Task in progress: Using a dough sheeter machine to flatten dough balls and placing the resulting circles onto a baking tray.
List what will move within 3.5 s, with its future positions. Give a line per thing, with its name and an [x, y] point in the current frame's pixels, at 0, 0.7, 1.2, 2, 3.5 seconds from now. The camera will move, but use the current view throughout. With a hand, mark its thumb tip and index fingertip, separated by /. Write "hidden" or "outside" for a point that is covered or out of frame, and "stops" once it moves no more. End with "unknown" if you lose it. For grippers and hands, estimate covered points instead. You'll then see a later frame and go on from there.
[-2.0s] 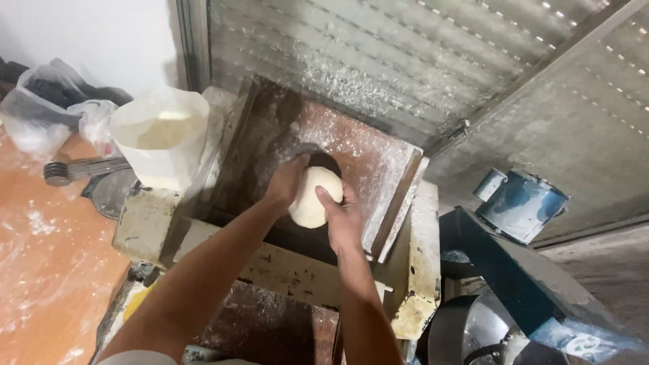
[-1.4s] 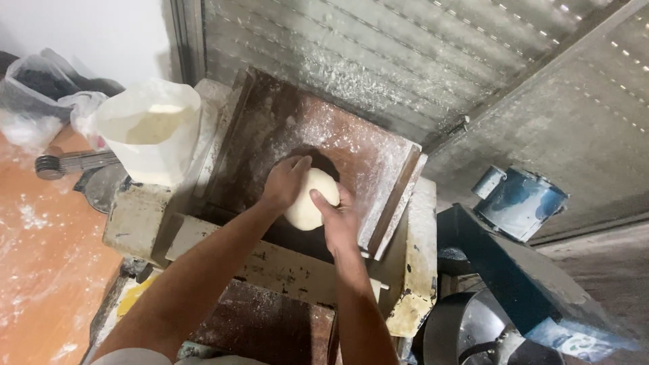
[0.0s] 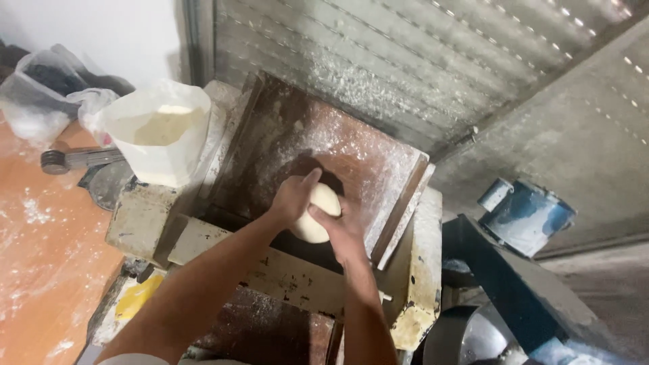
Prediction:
pale dough piece: [315, 213] [314, 217] [324, 205] [322, 217] [285, 241]
left hand: [312, 168]/[316, 194] [318, 171]/[318, 201] [312, 165]/[315, 185] [322, 177]/[317, 199] [249, 275]/[264, 275]
right hand: [317, 205]/[325, 194] [315, 211]/[325, 200] [325, 205]/[335, 194] [323, 210]/[329, 199] [318, 292]/[308, 295]

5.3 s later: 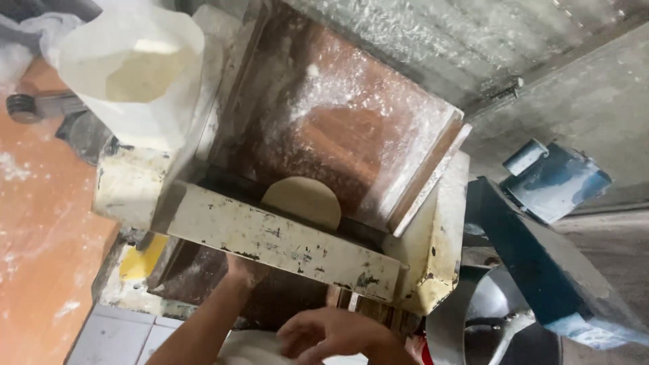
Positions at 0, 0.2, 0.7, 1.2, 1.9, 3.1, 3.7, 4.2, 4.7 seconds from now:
pale dough piece: [302, 204] [299, 214] [267, 328] [334, 163] [289, 276] [305, 185] [271, 290] outside outside
left hand: [230, 225]/[260, 217] [229, 236]/[260, 226] [202, 317]/[248, 294] [235, 266]/[257, 276] [234, 239]/[266, 234] [241, 237]/[266, 230] [219, 287]/[262, 271] outside outside
right hand: [297, 348]/[285, 331] [304, 272]/[295, 263] [307, 313]/[295, 293] [347, 140]/[348, 123] [329, 264]/[315, 253] [328, 241]/[320, 224] [311, 278]/[303, 269] outside outside

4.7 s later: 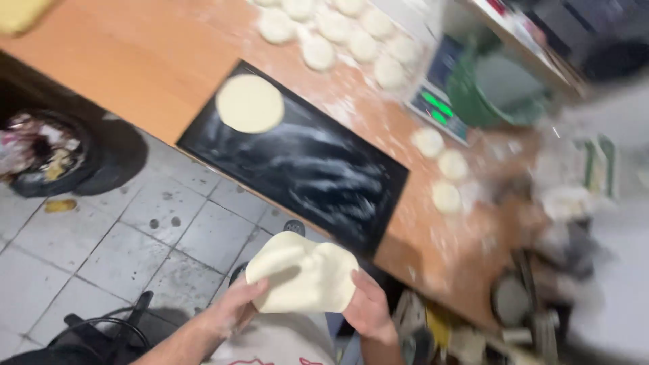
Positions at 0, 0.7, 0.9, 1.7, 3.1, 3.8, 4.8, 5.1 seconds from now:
pale dough piece: [302, 276] [274, 144] [272, 144] [265, 143] [268, 137] [296, 135] hidden hidden
pale dough piece: [428, 142] [428, 142] [428, 142] [428, 142] [428, 142] [431, 143] outside outside
left hand: [263, 275]/[289, 258] [263, 160]/[263, 157] [260, 156]/[260, 155] [261, 162]/[249, 158] [296, 177]/[289, 165] [346, 172]/[345, 161] outside outside
right hand: [357, 266]/[328, 253] [289, 144]/[280, 139] [286, 145]/[276, 136] [280, 143]/[269, 132] [299, 162]/[289, 153] [432, 132]/[437, 130] outside outside

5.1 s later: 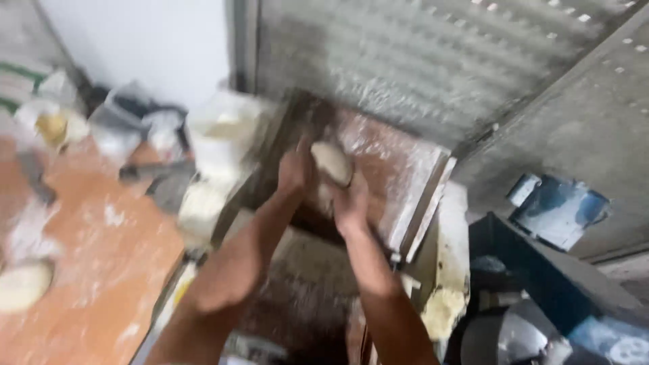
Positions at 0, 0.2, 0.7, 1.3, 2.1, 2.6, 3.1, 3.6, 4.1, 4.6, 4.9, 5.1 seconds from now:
pale dough piece: [332, 164] [345, 176] [339, 178] [347, 182] [343, 191] [339, 201] [345, 196] [336, 203] [345, 197] [337, 203] [339, 206] [341, 199]
left hand: [309, 140]/[309, 149] [333, 137]/[330, 152] [334, 146]/[339, 161] [340, 146]/[341, 164] [344, 153]/[344, 171] [339, 160]/[339, 184] [340, 157]/[342, 177] [342, 161]/[341, 176] [344, 161]/[346, 180] [346, 165]/[344, 176] [345, 182]/[343, 179] [343, 181]/[342, 177]
right hand: [322, 172]/[334, 156] [337, 176]/[349, 163] [336, 178]/[349, 172] [348, 179]/[356, 176] [347, 190]/[352, 183] [342, 195]/[348, 189] [350, 190]/[355, 186] [344, 192]/[347, 187] [348, 193]/[353, 184] [344, 194]/[348, 187] [341, 198]/[345, 188] [346, 194]/[354, 185]

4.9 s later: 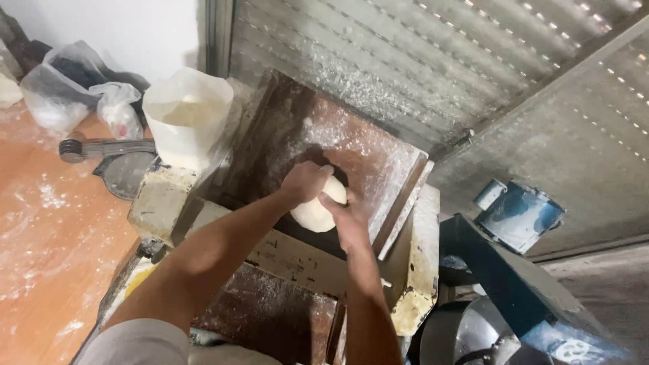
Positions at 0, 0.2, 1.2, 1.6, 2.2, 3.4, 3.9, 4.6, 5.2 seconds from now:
pale dough piece: [318, 205] [322, 197] [319, 203] [318, 203] [318, 210] [324, 197] [323, 206] [323, 193] [318, 188]
left hand: [325, 179]/[324, 176] [324, 178]/[323, 173] [317, 164]/[317, 183] [320, 162]/[316, 181] [322, 168]/[326, 185] [312, 158]/[319, 185] [327, 162]/[324, 182] [320, 155]/[321, 178] [317, 153]/[316, 171]
right hand: [322, 196]/[326, 186] [328, 193]/[335, 184] [320, 196]/[334, 185] [323, 198]/[332, 189] [315, 203]/[332, 185] [328, 193]/[341, 182] [329, 199]/[332, 188] [328, 194]/[336, 184] [319, 195]/[330, 183]

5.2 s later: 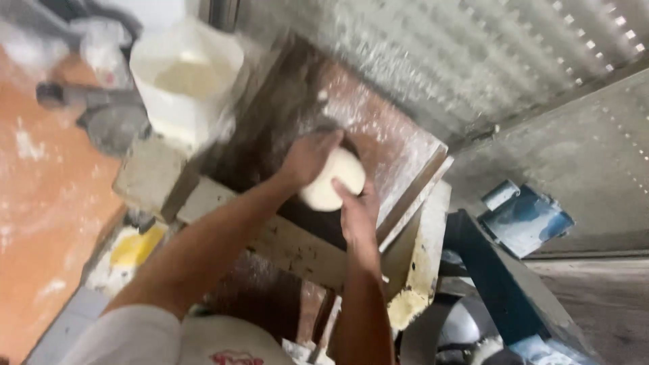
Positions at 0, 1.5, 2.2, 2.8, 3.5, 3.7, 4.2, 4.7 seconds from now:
pale dough piece: [332, 179] [287, 217] [265, 333] [316, 182] [259, 271] [253, 288] [313, 229] [299, 194]
left hand: [335, 142]/[330, 159] [267, 257]/[257, 236] [232, 326]/[249, 308] [253, 291]/[259, 293] [255, 252]/[251, 244] [221, 268]/[249, 269] [205, 286]/[256, 257] [260, 259]/[254, 246]
right hand: [333, 188]/[345, 175] [285, 309]/[284, 293] [288, 315]/[279, 302] [327, 168]/[334, 150] [306, 271]/[299, 258] [300, 263]/[294, 253] [340, 215]/[338, 187] [316, 193]/[315, 174]

